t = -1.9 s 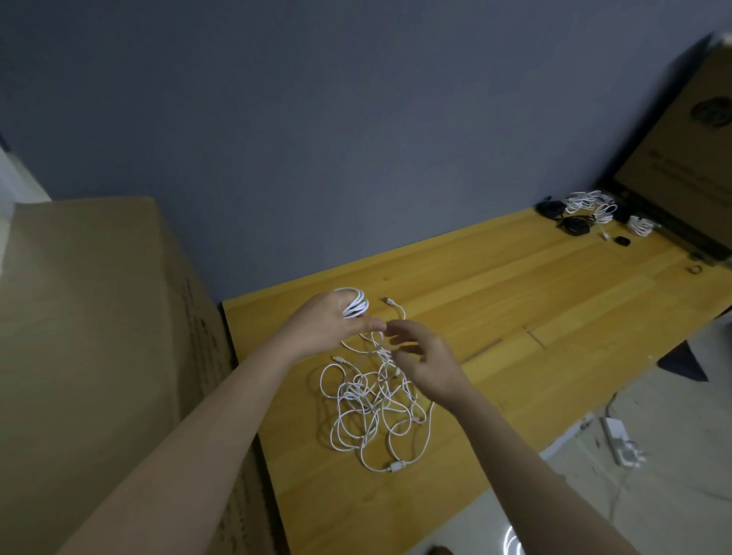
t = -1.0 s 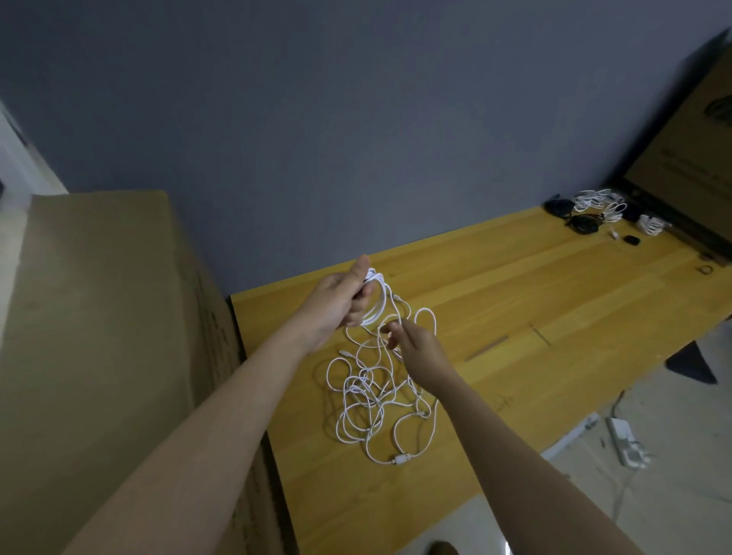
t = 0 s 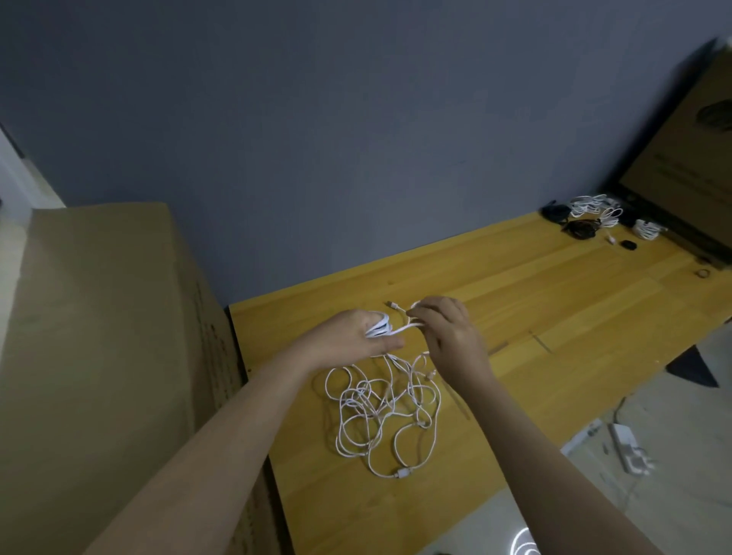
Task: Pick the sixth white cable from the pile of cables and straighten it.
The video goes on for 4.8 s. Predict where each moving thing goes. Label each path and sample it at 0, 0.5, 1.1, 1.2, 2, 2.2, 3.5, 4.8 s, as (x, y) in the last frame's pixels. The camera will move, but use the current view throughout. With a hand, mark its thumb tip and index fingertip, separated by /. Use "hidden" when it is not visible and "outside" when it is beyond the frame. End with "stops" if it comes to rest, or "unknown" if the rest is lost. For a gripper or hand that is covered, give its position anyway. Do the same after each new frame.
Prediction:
white cable: (380, 326) (315, 262) (340, 277) (347, 278) (348, 274) (319, 264) (359, 285) (341, 287)
left hand: (410, 338)/(375, 346) (330, 252)/(340, 273) (351, 253)/(347, 286) (345, 250)/(342, 293) (336, 250)/(345, 272) (338, 257)/(345, 275) (362, 253)/(361, 291) (354, 286)/(353, 306)
right hand: (421, 317)/(414, 312) (437, 331)/(431, 328) (394, 313)/(383, 328) (417, 285)/(405, 296) (372, 345)/(367, 346) (364, 358)/(364, 357) (362, 331)/(355, 333) (413, 310)/(408, 295)

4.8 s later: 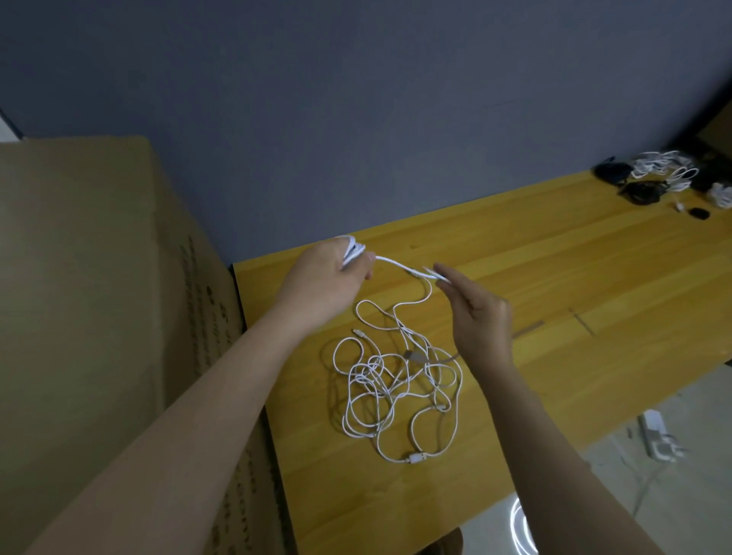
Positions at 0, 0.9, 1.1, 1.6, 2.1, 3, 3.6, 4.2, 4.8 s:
white cable: (353, 251) (364, 263) (347, 256) (378, 268) (342, 235) (389, 277) (375, 251) (398, 283) (615, 292)
left hand: (369, 249)/(367, 275) (390, 255)/(382, 290) (379, 248)/(352, 277) (385, 230)/(368, 275) (377, 241)/(371, 250) (387, 219)/(372, 274) (342, 207)/(363, 250) (398, 261)/(386, 263) (610, 260)/(584, 254)
right hand: (441, 282)/(437, 264) (420, 288)/(405, 297) (444, 266)/(436, 264) (388, 264)/(376, 263) (360, 346)/(361, 337) (401, 263)/(386, 267) (398, 233)/(378, 218) (433, 251)/(399, 256) (655, 290)/(615, 291)

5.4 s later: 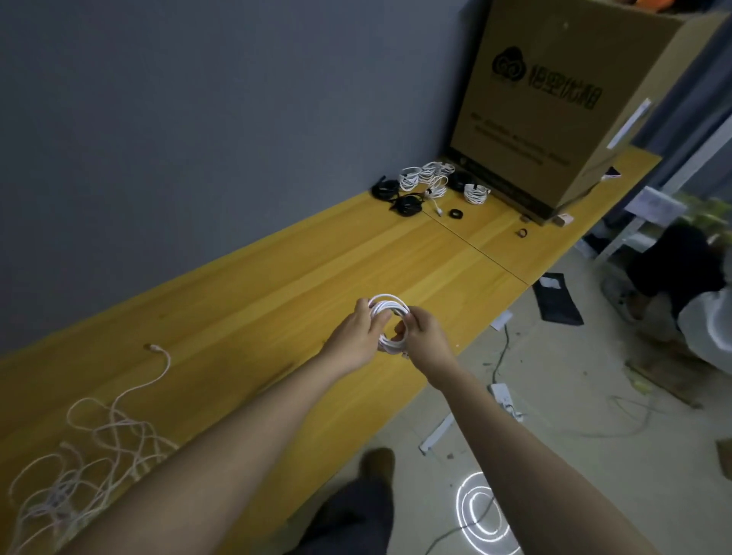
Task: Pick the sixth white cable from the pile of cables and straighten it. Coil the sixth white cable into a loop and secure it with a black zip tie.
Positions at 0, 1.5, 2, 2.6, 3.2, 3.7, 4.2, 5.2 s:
white cable: (389, 322) (540, 223) (533, 220) (500, 193) (483, 176) (471, 181) (470, 178) (455, 193)
black cable tie: (522, 232) (522, 232) (518, 226) (479, 183) (459, 167) (446, 171) (449, 163) (451, 167)
left hand: (386, 307)/(375, 316) (513, 226)/(510, 226) (520, 225)/(516, 228) (478, 185)/(479, 182) (449, 170)/(450, 173) (443, 176)/(444, 172) (443, 167)/(446, 167) (443, 173)/(448, 179)
right hand: (408, 314)/(397, 328) (554, 218)/(542, 214) (546, 214)/(534, 210) (493, 179)/(486, 188) (465, 168)/(468, 164) (455, 173)/(456, 170) (460, 160)/(456, 162) (456, 165)/(459, 166)

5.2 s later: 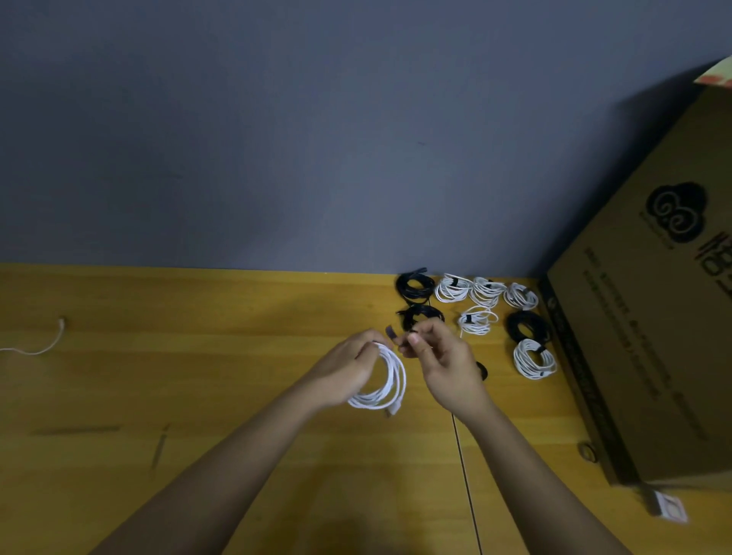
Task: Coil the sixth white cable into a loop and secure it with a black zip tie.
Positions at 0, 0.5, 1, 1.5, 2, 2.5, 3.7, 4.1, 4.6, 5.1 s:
white cable: (380, 378) (381, 378) (381, 379) (381, 370) (384, 366) (383, 365) (397, 381) (429, 377) (491, 376) (509, 366)
black cable tie: (395, 335) (410, 336) (397, 341) (386, 342) (390, 338) (394, 330) (410, 347) (440, 346) (498, 348) (515, 345)
left hand: (378, 336)/(392, 347) (394, 331)/(389, 349) (391, 331)/(387, 337) (391, 321)/(389, 330) (395, 341)/(385, 333) (391, 334)/(394, 330) (406, 340)/(406, 342) (433, 351)/(436, 342) (490, 348)/(485, 349) (482, 351)/(482, 359)
right hand: (411, 336)/(407, 341) (406, 342)/(420, 333) (392, 340)/(394, 338) (392, 338)/(378, 332) (391, 337)/(393, 332) (406, 324)/(394, 333) (411, 354)/(405, 340) (445, 353)/(440, 340) (506, 346)/(503, 343) (530, 361)/(523, 353)

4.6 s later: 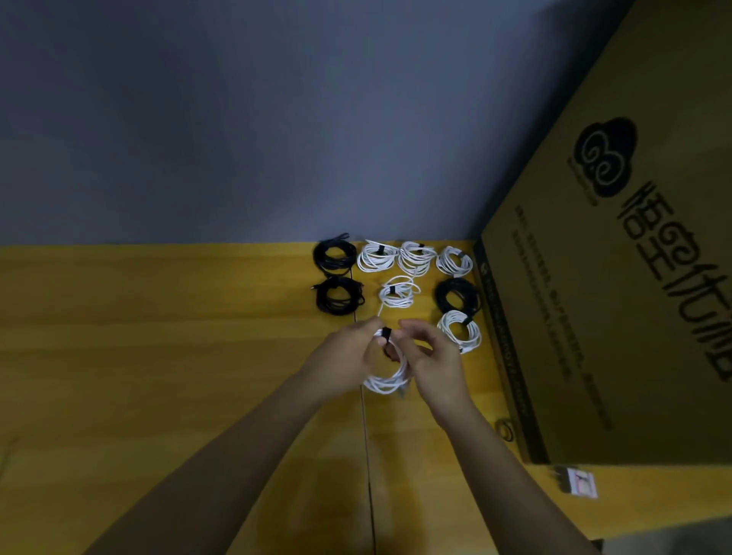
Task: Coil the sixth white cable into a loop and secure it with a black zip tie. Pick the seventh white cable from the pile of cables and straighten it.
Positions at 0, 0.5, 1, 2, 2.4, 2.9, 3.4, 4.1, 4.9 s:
white cable: (385, 364) (428, 342) (424, 339) (417, 345) stops
black cable tie: (387, 334) (431, 322) (421, 320) hidden hidden hidden hidden hidden hidden
black tie roll: (397, 349) (397, 349) (397, 384) hidden hidden hidden hidden (340, 401) (340, 401)
left hand: (381, 333)/(379, 334) (393, 329)/(396, 338) (390, 377)/(396, 368) (33, 374)/(37, 378) outside outside outside outside unknown
right hand: (397, 331)/(395, 327) (446, 337)/(442, 328) (438, 333)/(440, 329) (173, 335)/(178, 326) outside outside outside outside unknown

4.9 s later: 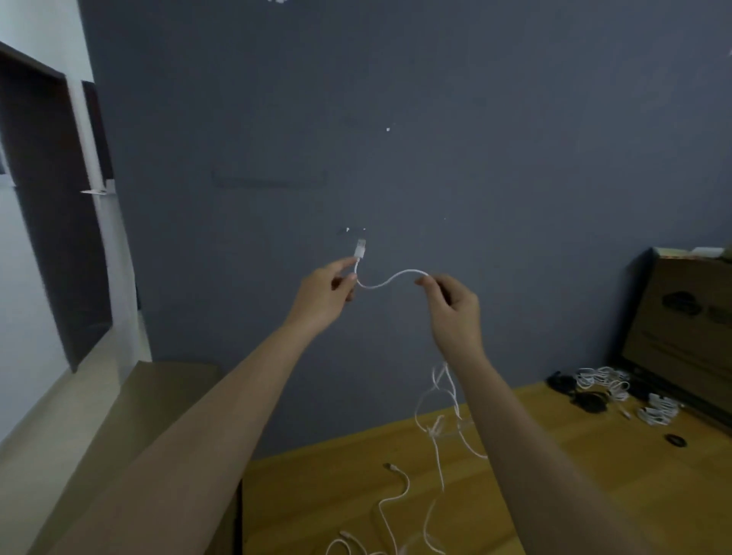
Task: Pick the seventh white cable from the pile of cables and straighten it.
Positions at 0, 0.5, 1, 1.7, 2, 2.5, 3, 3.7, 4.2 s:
white cable: (438, 383) (406, 467) (406, 537) (408, 552) outside (400, 517) (379, 521) outside (371, 497)
left hand: (350, 274)/(358, 263) (374, 396)/(374, 393) (357, 426)/(359, 449) (360, 434)/(374, 440) (370, 451)/(386, 456) (368, 435)/(358, 465) (361, 440)/(374, 447) (385, 501)/(374, 522) (358, 442)/(359, 464)
right hand: (430, 278)/(416, 284) (397, 359)/(386, 361) (403, 425)/(394, 430) (340, 538)/(349, 548) (363, 474)/(366, 474) (378, 441)/(374, 447) (343, 542)/(348, 538) (396, 515)/(403, 514) (389, 532)/(391, 524)

